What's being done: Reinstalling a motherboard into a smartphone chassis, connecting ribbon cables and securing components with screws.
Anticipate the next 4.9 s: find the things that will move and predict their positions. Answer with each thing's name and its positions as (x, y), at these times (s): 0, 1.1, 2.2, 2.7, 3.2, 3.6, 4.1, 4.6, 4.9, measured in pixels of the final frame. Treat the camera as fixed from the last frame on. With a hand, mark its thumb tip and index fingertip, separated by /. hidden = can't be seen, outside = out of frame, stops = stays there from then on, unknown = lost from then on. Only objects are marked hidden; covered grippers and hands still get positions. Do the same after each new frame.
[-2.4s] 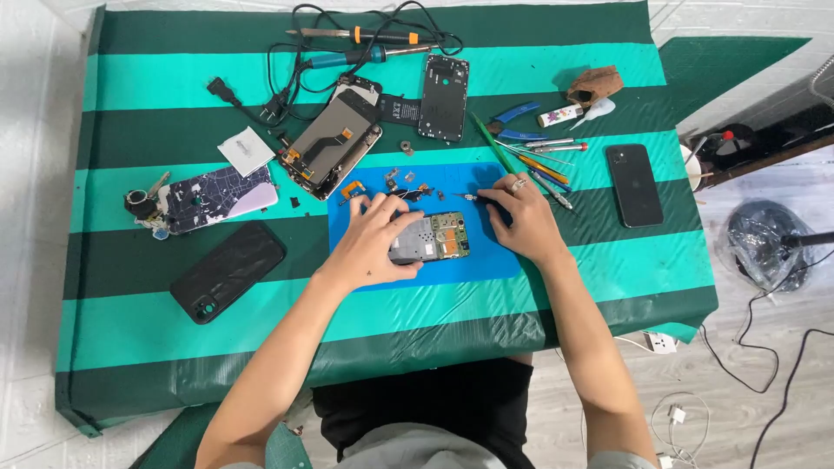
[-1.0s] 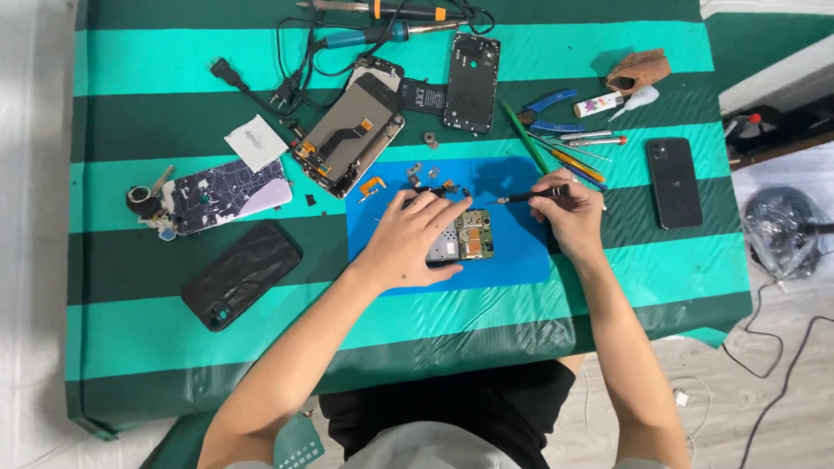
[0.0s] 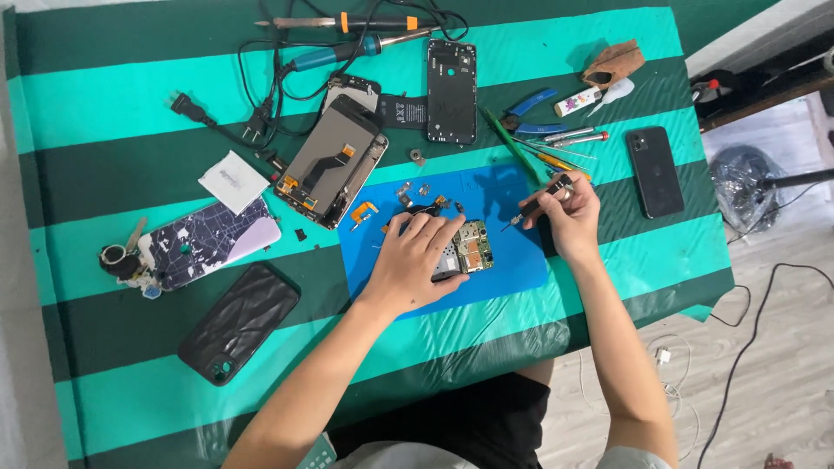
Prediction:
black-handled precision screwdriver: (540, 203) (537, 216) (499, 203) (498, 204) (486, 216) (490, 216) (485, 221) (492, 215) (491, 215)
right hand: (540, 193)/(551, 183) (533, 215)/(558, 186) (487, 207)/(500, 180) (486, 209)/(498, 183) (467, 224)/(471, 206) (480, 218)/(481, 198) (481, 226)/(473, 209) (479, 216)/(484, 195) (481, 218)/(483, 197)

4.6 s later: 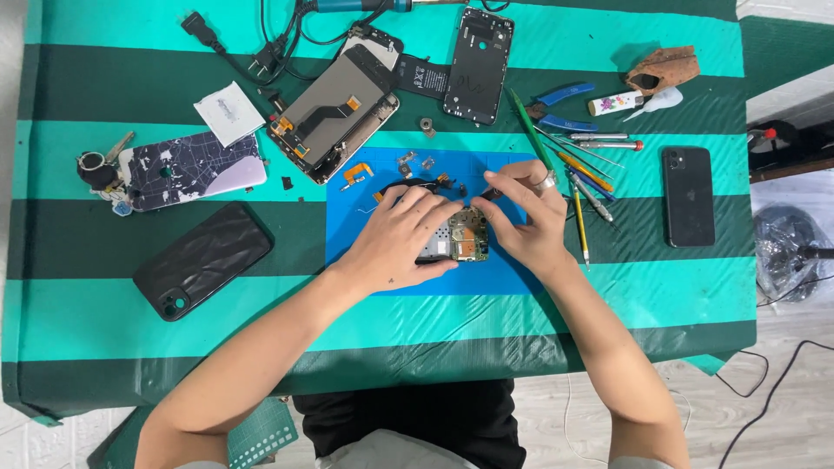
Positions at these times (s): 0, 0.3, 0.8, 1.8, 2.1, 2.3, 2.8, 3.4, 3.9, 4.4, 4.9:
black-handled precision screwdriver: (490, 194) (489, 194) (491, 193) (486, 193) (486, 194) (479, 197) (477, 195) (479, 193) (472, 198) (525, 201) (486, 220)
left hand: (460, 262)/(460, 207) (460, 261)/(461, 204) (459, 262)/(459, 207) (459, 262)/(461, 206) (456, 261)/(461, 207) (450, 264)/(453, 208) (452, 266)/(443, 221) (448, 269)/(448, 230) (451, 267)/(443, 229) (451, 271)/(444, 233) (441, 268)/(436, 236)
right hand: (476, 194)/(485, 168) (479, 197)/(482, 171) (476, 202)/(492, 166) (475, 200)/(482, 173) (473, 202)/(487, 168) (468, 206)/(475, 177) (471, 201)/(473, 166) (471, 202)/(480, 165) (465, 204)/(466, 169) (517, 201)/(493, 191) (443, 247)/(476, 202)

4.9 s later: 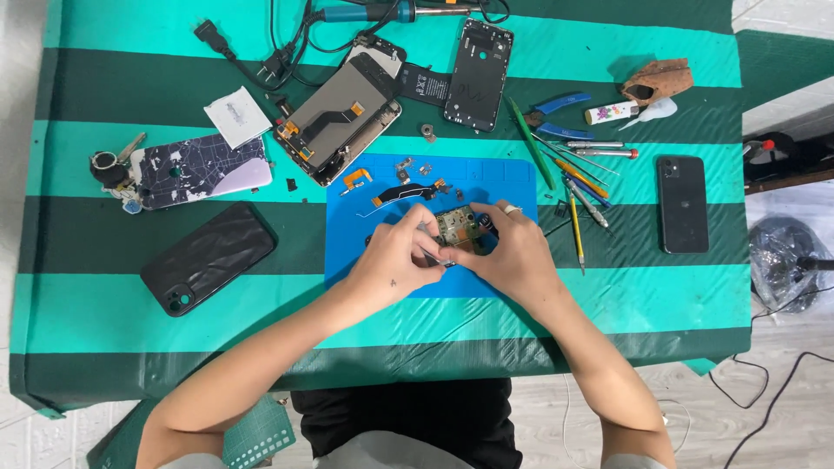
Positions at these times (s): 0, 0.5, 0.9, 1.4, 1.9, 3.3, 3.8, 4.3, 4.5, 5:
black-handled precision screwdriver: (485, 223) (481, 214) (474, 219) (470, 227) (477, 220) hidden (492, 263) (499, 273) (496, 272) (492, 260)
open smartphone chassis: (439, 242) (441, 258) (439, 263) (439, 264) (442, 265) (446, 278) (446, 275) (445, 275) (446, 273) (442, 266)
green phone motherboard: (460, 228) (468, 228) (464, 230) (462, 229) (467, 229) (477, 245) (473, 248) (476, 248) (474, 248) (474, 237)
left hand: (441, 269)/(436, 237) (432, 226)/(436, 224) (433, 229)/(440, 227) (432, 229)/(441, 225) (433, 228)/(442, 225) (459, 247)/(481, 222) (453, 245)/(480, 227) (455, 245)/(483, 226) (455, 239)/(483, 223) (458, 233)/(482, 214)

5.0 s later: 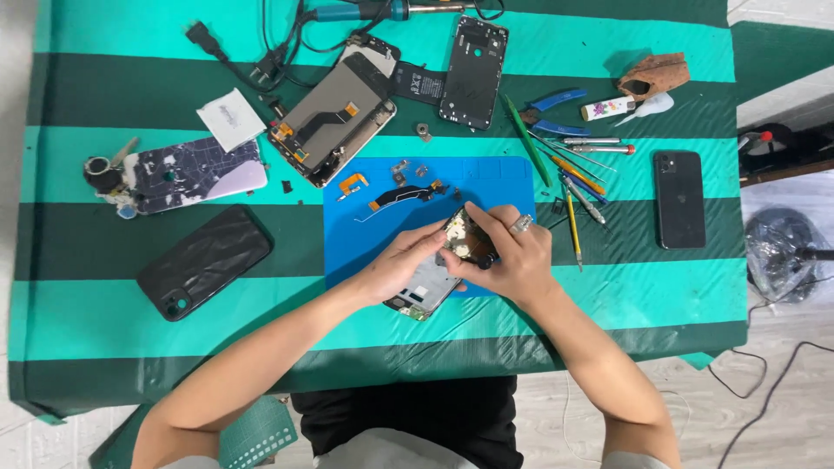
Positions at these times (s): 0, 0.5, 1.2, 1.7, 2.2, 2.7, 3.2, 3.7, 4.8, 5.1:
black-handled precision screwdriver: (486, 261) (498, 262) (537, 222) (492, 214) (516, 199) (523, 212) (525, 211) (519, 213) (505, 224) (509, 217)
open smartphone chassis: (437, 268) (426, 263) (417, 271) (415, 254) (431, 237) (465, 218) (483, 214) (480, 222) (467, 236) (472, 238)
green phone motherboard: (468, 238) (457, 238) (440, 242) (415, 219) (422, 214) (440, 214) (453, 212) (449, 221) (437, 239) (444, 240)
left hand: (452, 235)/(476, 214) (433, 234)/(458, 222) (419, 208)/(471, 218) (382, 213)/(429, 187) (416, 250)/(420, 190) (446, 253)/(434, 197) (456, 249)/(442, 204) (451, 250)/(443, 193) (447, 264)/(453, 207) (449, 263)/(458, 211)
right hand: (442, 247)/(467, 210) (443, 252)/(460, 209) (539, 222)/(513, 204) (518, 215)/(527, 221) (506, 221)/(499, 202) (476, 252)/(516, 221) (493, 245)/(523, 205) (489, 250)/(518, 208) (486, 262)/(501, 220) (491, 267)/(505, 219)

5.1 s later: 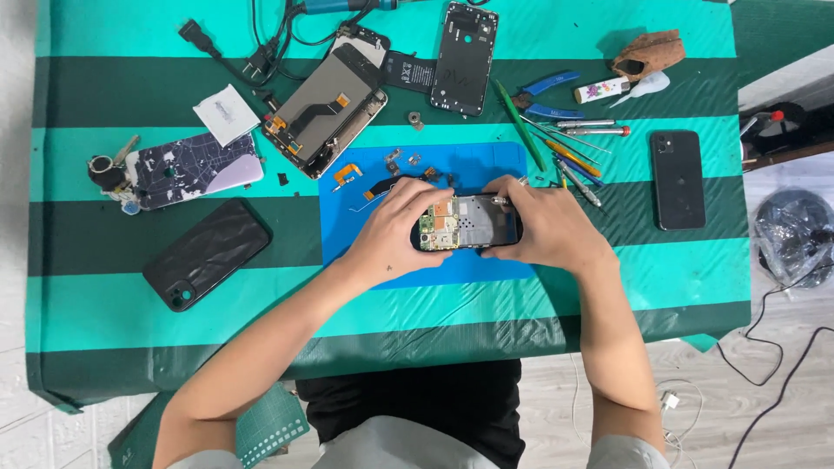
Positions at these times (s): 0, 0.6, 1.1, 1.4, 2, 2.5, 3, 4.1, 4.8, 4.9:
black-handled precision screwdriver: (503, 201) (513, 191) (470, 228) (457, 235) (454, 236) hidden hidden hidden hidden hidden
left hand: (445, 249)/(451, 196) (423, 252)/(442, 211) (429, 243)/(443, 184) stops
right hand: (487, 252)/(498, 203) (516, 194)/(519, 187) (463, 233)/(468, 206) (453, 238)/(458, 217) (449, 238)/(453, 221) (431, 249)/(430, 237) (438, 248)/(425, 263) (444, 246)/(436, 243) (446, 244)/(433, 247) (441, 250)/(429, 252)

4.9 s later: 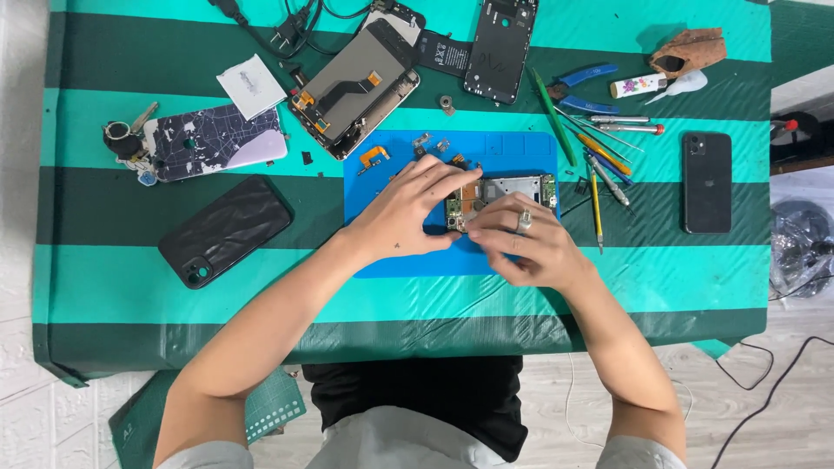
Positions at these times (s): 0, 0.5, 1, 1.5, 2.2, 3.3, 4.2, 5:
left hand: (455, 232)/(481, 174) (456, 232)/(474, 174) (449, 234)/(474, 172) (451, 203)/(476, 165) (456, 195)/(470, 164) (467, 195)/(478, 176) (479, 194)/(470, 187) (473, 190)/(472, 181)
right hand: (475, 240)/(465, 241) (469, 220)/(483, 233) (476, 234)/(457, 218) (475, 235)/(460, 213) (477, 237)/(464, 226) (475, 233)/(470, 225) (464, 252)/(451, 230) (453, 250)/(438, 221)

